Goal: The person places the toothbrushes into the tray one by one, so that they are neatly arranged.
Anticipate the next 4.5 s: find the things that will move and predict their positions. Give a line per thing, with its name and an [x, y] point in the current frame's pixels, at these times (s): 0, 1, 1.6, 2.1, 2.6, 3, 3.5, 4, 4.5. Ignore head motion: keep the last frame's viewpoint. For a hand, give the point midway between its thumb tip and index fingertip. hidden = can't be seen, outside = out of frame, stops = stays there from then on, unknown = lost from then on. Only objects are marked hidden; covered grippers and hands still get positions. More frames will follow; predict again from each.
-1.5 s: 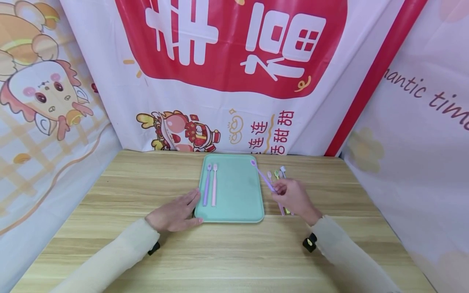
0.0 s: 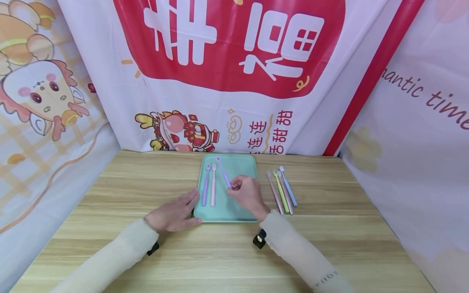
purple toothbrush: [226, 177] [222, 180] [221, 182] stops
right hand: [226, 187] [218, 186] [215, 188] [215, 190] [214, 190] [214, 190] [214, 190] [214, 190] [220, 187]

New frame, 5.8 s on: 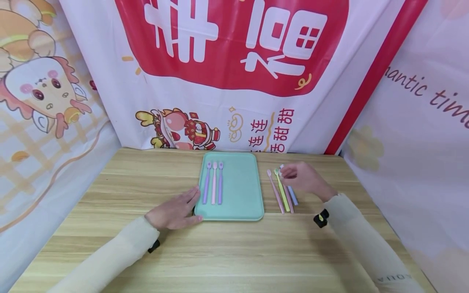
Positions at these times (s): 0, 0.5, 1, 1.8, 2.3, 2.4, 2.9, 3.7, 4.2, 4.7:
light blue toothbrush: [291, 189] [291, 189] [291, 189] [289, 184] [290, 185] [291, 184] [291, 183] [292, 181] stops
right hand: [277, 177] [290, 180] [289, 185] [286, 188] [286, 188] [286, 188] [286, 187] [289, 185] stops

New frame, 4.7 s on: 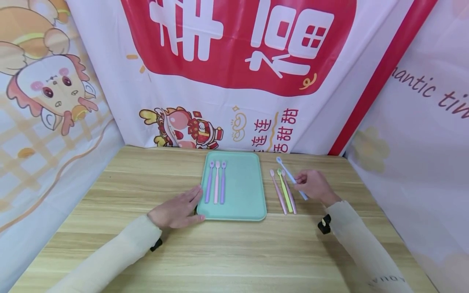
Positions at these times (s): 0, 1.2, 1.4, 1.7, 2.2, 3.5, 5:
light blue toothbrush: [293, 179] [267, 179] [262, 180] [252, 179] [239, 178] [231, 178] [230, 182]
right hand: [291, 183] [266, 184] [262, 185] [253, 185] [239, 184] [227, 182] [225, 187]

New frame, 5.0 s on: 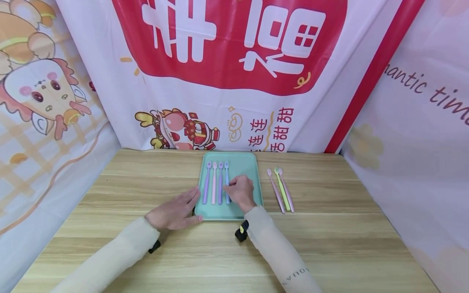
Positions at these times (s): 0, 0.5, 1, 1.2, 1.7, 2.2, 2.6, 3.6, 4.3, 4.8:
right hand: [222, 187] [221, 187] [221, 187] [221, 188] [222, 188] [230, 181] [244, 176] [283, 181] [283, 190] [282, 189]

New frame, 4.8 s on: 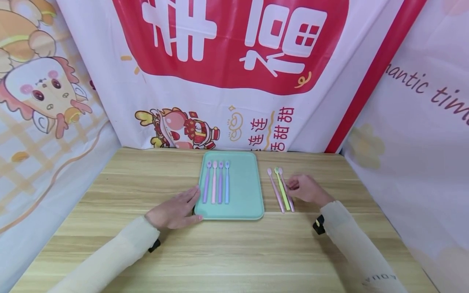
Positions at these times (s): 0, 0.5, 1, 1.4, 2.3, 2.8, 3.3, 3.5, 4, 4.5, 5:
pale pink toothbrush: [287, 190] [288, 189] [289, 188] [290, 188] [292, 188] [293, 187] [294, 183] [292, 182] [287, 181] [280, 184] [270, 184]
right hand: [282, 189] [282, 190] [283, 188] [284, 187] [286, 189] [287, 187] [288, 183] [286, 182] [281, 182] [274, 185] [265, 185]

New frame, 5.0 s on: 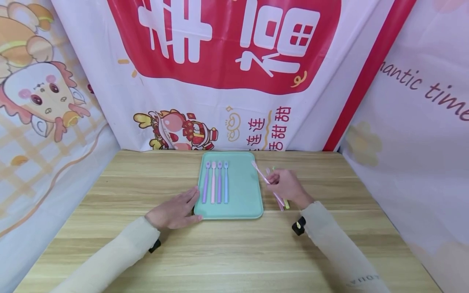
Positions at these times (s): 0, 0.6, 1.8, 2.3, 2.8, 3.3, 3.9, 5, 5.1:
pale pink toothbrush: [268, 183] [253, 180] [236, 179] [235, 179] stops
right hand: [263, 184] [248, 181] [232, 178] [230, 179] [230, 180] [228, 181] [228, 182] [230, 182] [232, 180]

